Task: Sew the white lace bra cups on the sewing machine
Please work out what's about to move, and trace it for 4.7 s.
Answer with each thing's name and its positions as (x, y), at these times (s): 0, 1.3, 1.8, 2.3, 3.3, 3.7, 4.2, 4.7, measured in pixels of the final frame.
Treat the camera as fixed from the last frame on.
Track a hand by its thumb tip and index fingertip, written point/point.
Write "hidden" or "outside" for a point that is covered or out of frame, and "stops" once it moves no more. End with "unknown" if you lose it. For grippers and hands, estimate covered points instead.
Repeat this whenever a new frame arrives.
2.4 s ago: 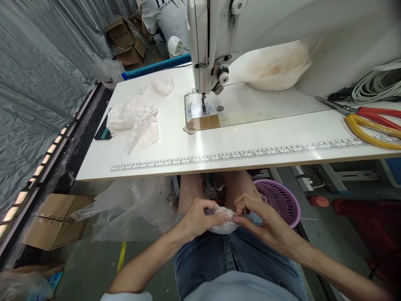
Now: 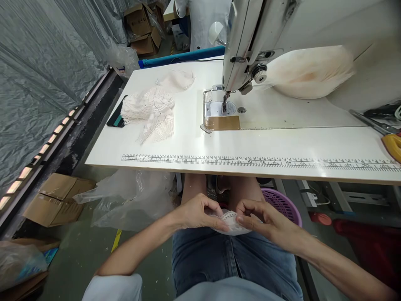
white lace bra cup with mesh lining: (232, 223) (217, 139) (215, 136) (209, 125) (216, 121) (218, 121) (220, 122) (225, 118)
left hand: (231, 232)/(224, 227) (230, 122)/(224, 116) (227, 122)/(221, 117) (218, 105)/(210, 106) (220, 102)/(230, 106) (216, 103)/(228, 103) (226, 111)/(228, 115) (228, 114)/(225, 112)
right hand: (235, 218)/(244, 224) (245, 111)/(233, 116) (243, 120)/(232, 126) (242, 112)/(227, 118) (244, 106)/(229, 108) (246, 108)/(229, 108) (246, 108)/(229, 108) (246, 104)/(238, 112)

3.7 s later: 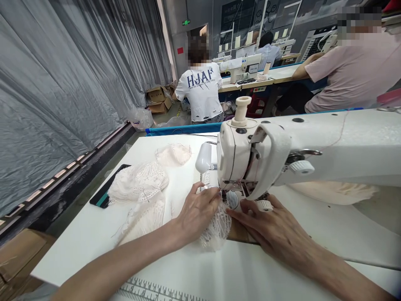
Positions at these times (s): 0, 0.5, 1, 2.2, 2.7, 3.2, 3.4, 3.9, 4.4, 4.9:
white lace bra cup with mesh lining: (213, 227) (217, 227) (223, 218) outside outside hidden hidden hidden outside outside
white lace cup piece: (144, 219) (144, 219) (144, 219) (144, 219) (141, 211) hidden outside outside outside hidden
left hand: (210, 200)/(225, 200) (223, 213)/(226, 216) (227, 211)/(222, 206) (213, 274)/(216, 281) (145, 200)/(143, 196) unknown
right hand: (247, 216)/(227, 209) (248, 215)/(226, 207) (246, 211)/(238, 210) unknown

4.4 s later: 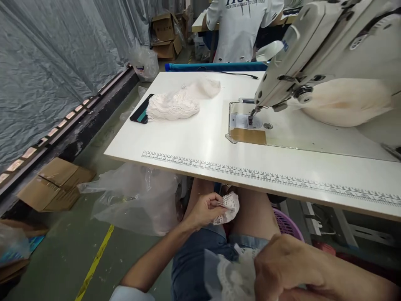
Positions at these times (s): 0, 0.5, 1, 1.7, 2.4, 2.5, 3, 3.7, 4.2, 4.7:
white lace bra cup with mesh lining: (245, 233) (250, 233) (245, 234) (239, 220) (250, 244) (240, 238) (238, 229) (247, 240) (241, 231) (241, 235)
left hand: (235, 212)/(226, 207) (242, 225)/(247, 222) (233, 224)/(242, 218) (232, 224)/(229, 223) (238, 231)/(231, 236) (237, 229)/(230, 237) (229, 221)/(232, 216) (241, 259)/(231, 248) (230, 240)/(220, 232) (244, 238)/(235, 236)

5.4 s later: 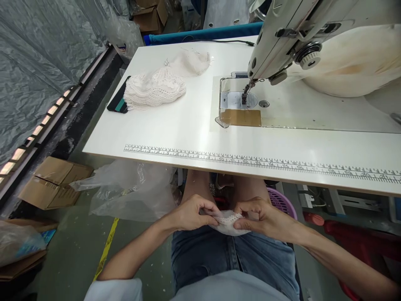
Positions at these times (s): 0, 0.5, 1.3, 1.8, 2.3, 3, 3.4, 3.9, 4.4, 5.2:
left hand: (221, 224)/(225, 223) (233, 230)/(230, 228) (229, 229)/(227, 227) (230, 227)/(230, 226) (228, 229)/(227, 229) (226, 233)/(227, 228) (225, 238)/(225, 234) (219, 235)/(223, 226) (217, 234)/(223, 229) (225, 245)/(227, 234)
right hand: (232, 226)/(239, 229) (232, 227)/(240, 232) (233, 226)/(237, 230) (233, 225)/(236, 229) (234, 226)/(236, 230) (235, 231)/(234, 232) (236, 232)/(240, 233) (240, 225)/(244, 226) (243, 225)/(251, 229) (236, 232)/(241, 233)

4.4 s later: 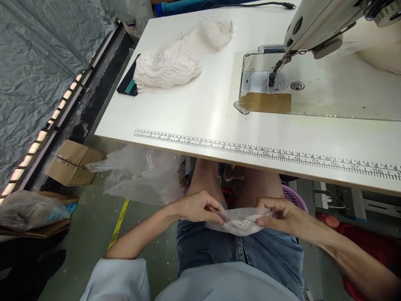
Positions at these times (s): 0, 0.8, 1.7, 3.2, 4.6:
left hand: (226, 226)/(232, 221) (234, 237)/(236, 226) (234, 227)/(229, 224) (238, 230)/(234, 226) (235, 222)/(229, 220)
right hand: (255, 220)/(263, 225) (248, 226)/(251, 227) (243, 225)/(243, 226) (243, 226)/(243, 231) (243, 224)/(245, 220)

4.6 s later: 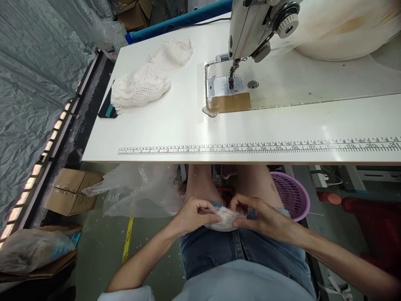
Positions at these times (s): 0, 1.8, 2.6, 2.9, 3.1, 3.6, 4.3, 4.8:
white lace bra cup with mesh lining: (224, 219) (380, 77) stops
white lace cup piece: hidden (214, 190) (235, 213) (236, 215) (238, 217) (245, 223) (239, 210) (234, 213)
left hand: (224, 219)/(220, 218) (225, 196)/(216, 200) (242, 213)/(235, 211) (241, 214)/(235, 212) (244, 216)/(238, 211) (252, 229)/(248, 227) (245, 211)/(241, 213) (249, 213)/(242, 212)
right hand: (231, 220)/(234, 215) (282, 204)/(275, 185) (242, 208)/(242, 211) (244, 200)/(247, 208) (246, 198)/(246, 207) (258, 196)/(260, 206) (260, 206)/(256, 207) (254, 206)/(253, 211)

